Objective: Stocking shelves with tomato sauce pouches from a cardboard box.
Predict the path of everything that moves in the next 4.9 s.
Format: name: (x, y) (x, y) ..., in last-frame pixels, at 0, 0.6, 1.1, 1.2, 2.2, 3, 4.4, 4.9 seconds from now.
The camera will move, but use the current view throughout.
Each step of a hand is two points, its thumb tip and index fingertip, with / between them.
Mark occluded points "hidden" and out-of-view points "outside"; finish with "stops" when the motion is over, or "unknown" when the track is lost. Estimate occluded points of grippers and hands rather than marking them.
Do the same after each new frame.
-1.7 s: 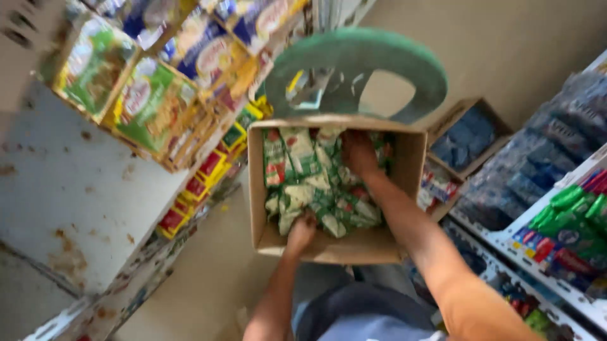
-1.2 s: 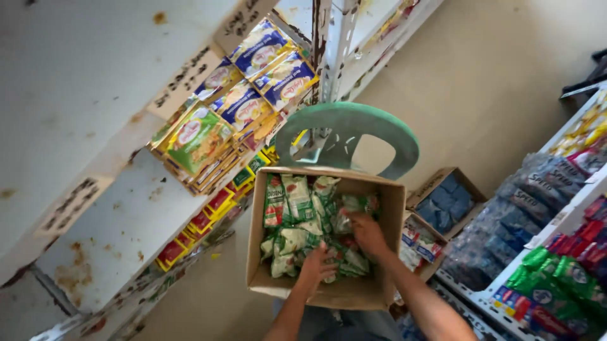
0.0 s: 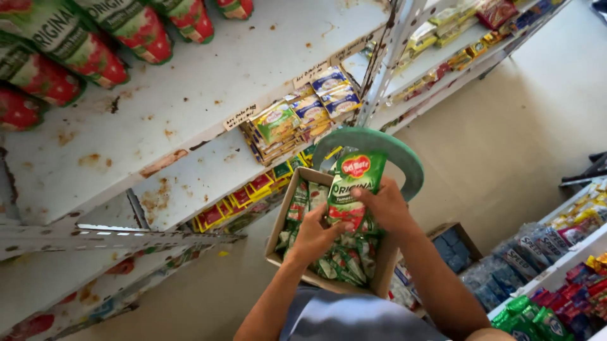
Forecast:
green Del Monte tomato sauce pouch: (353, 189) (382, 159) (362, 186) (367, 192) (370, 192) (373, 211) outside outside
left hand: (351, 226)/(347, 208) (333, 201)/(325, 183) (303, 190)/(306, 187) (302, 193)/(303, 196) (365, 209)/(360, 204) (388, 225)/(374, 179) (293, 10)/outside (303, 20)/outside
right hand: (353, 191)/(349, 182) (412, 142)/(403, 127) (404, 161)/(399, 156) (415, 155)/(405, 161) (421, 180)/(417, 160) (388, 195)/(388, 194) unknown

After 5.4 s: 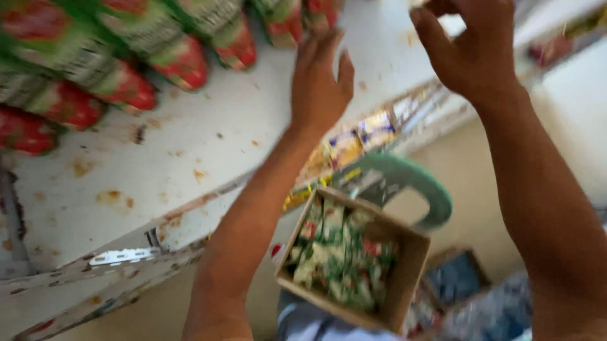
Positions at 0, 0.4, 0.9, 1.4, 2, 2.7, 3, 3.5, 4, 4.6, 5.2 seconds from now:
green Del Monte tomato sauce pouch: (376, 249) (376, 249) (376, 249) (381, 237) (354, 260) (396, 261) (410, 269) (459, 269) (456, 166) outside outside
left hand: (347, 59)/(335, 23) (391, 189)/(403, 180) (336, 295)/(334, 294) (330, 287)/(328, 284) (342, 258)/(343, 257) (391, 299)/(391, 285) (400, 312)/(398, 285) (428, 291)/(419, 255) (420, 200)/(414, 171) (398, 30)/(390, 3) (391, 36)/(379, 5)
right hand: (426, 16)/(431, 8) (450, 188)/(449, 184) (381, 264)/(381, 255) (367, 247)/(370, 232) (364, 275)/(362, 259) (419, 233)/(407, 239) (436, 234)/(419, 238) (506, 230)/(474, 224) (453, 190)/(470, 144) (404, 38)/(417, 6) (397, 37)/outside

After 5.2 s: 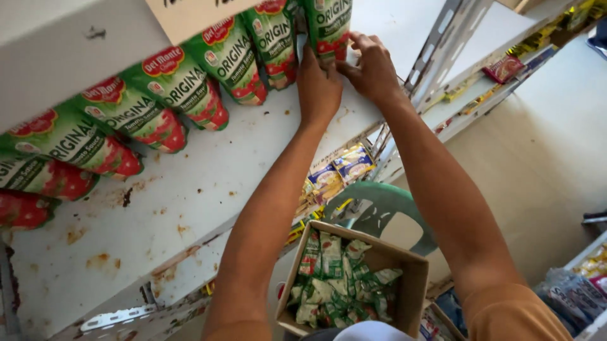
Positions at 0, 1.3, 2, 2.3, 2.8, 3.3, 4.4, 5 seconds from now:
green Del Monte tomato sauce pouch: (330, 24) hidden hidden hidden hidden (269, 99) (269, 99) hidden
green Del Monte tomato sauce pouch: (356, 254) (347, 231) (355, 248) (351, 263) (305, 302) (137, 331) (13, 258) outside
left hand: (330, 63)/(314, 40) (338, 312)/(339, 306) (366, 270)/(341, 247) (357, 286)/(352, 266) (333, 330)/(331, 303) (203, 323)/(188, 291) (110, 256)/(48, 257) (148, 297)/(139, 286)
right hand: (336, 64)/(349, 30) (350, 230)/(354, 230) (359, 246)/(372, 257) (390, 231)/(387, 237) (315, 269)/(312, 265) (193, 324)/(185, 292) (93, 242)/(97, 225) (255, 241)/(254, 235)

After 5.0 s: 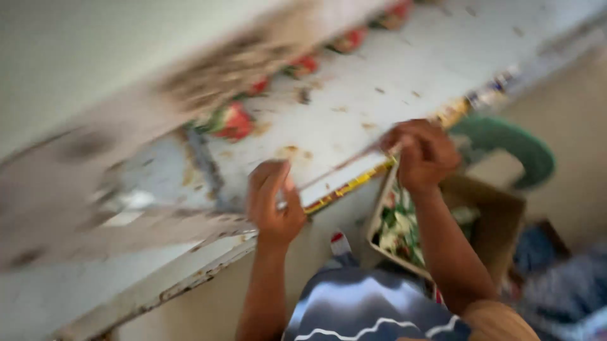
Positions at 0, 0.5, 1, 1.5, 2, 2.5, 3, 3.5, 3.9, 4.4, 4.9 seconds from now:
green Del Monte tomato sauce pouch: hidden hidden (421, 205) (435, 212) (492, 207) (510, 203) (478, 195) (395, 177) (360, 179) (325, 168) (277, 158)
left hand: (292, 180)/(289, 166) (375, 221)/(376, 218) (344, 244)/(343, 242) (386, 234)/(382, 215) (472, 229)/(459, 217) (479, 226)/(471, 210) (462, 225)/(443, 200) (401, 200)/(388, 170) (353, 177)/(351, 151) (306, 169)/(319, 144) (272, 171)/(271, 146)
right hand: (399, 137)/(396, 132) (420, 214)/(421, 210) (406, 209)/(409, 198) (435, 227)/(438, 227) (491, 199)/(483, 180) (501, 180)/(496, 173) (459, 162)/(456, 145) (402, 238)/(432, 213) (402, 212)/(401, 212) (385, 194)/(388, 201) (352, 175)/(355, 165)

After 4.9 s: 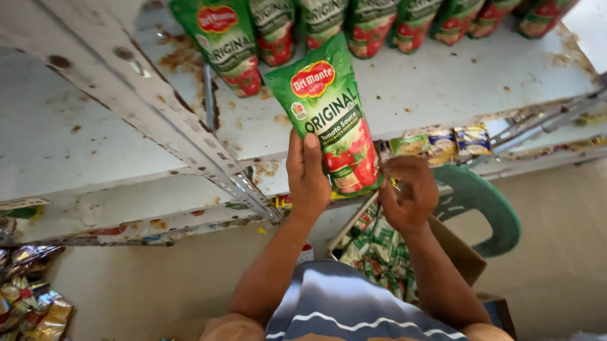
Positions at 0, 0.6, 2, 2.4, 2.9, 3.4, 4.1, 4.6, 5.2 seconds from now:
green Del Monte tomato sauce pouch: (328, 117) (281, 56) (267, 34) (284, 40) stops
green Del Monte tomato sauce pouch: hidden hidden hidden hidden hidden (419, 257) (440, 242) (464, 230) (521, 235)
left hand: (307, 137)/(313, 115) (278, 80)/(258, 55) (292, 91)/(274, 69) (324, 120)/(327, 113) (384, 253)/(381, 251) (357, 269)/(353, 267) (391, 247)/(388, 248) (412, 205)/(410, 214) (493, 231)/(509, 228)
right hand: (381, 176)/(389, 166) (305, 83)/(306, 74) (307, 85)/(301, 57) (464, 132)/(463, 126) (432, 249)/(430, 248) (403, 257)/(418, 246) (449, 258)/(451, 255) (477, 259)/(484, 260) (497, 239)/(486, 240)

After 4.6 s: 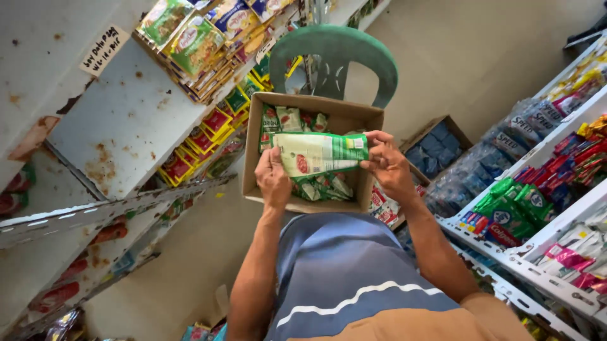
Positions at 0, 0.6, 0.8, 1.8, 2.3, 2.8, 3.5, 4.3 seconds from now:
green Del Monte tomato sauce pouch: (319, 154) (313, 163) (301, 169) outside outside outside outside outside
left hand: (274, 149)/(284, 156) (281, 179)/(288, 169) (276, 188)/(282, 177) (60, 322)/(45, 329) outside (39, 141)/(3, 115) (1, 164)/outside (283, 207)/(282, 203)
right hand: (361, 165)/(368, 163) (355, 143)/(348, 149) (344, 140)/(338, 145) (241, 261)/(203, 250) (69, 161)/(43, 123) (36, 101)/(4, 69) (79, 99)/(60, 68) (336, 164)/(334, 159)

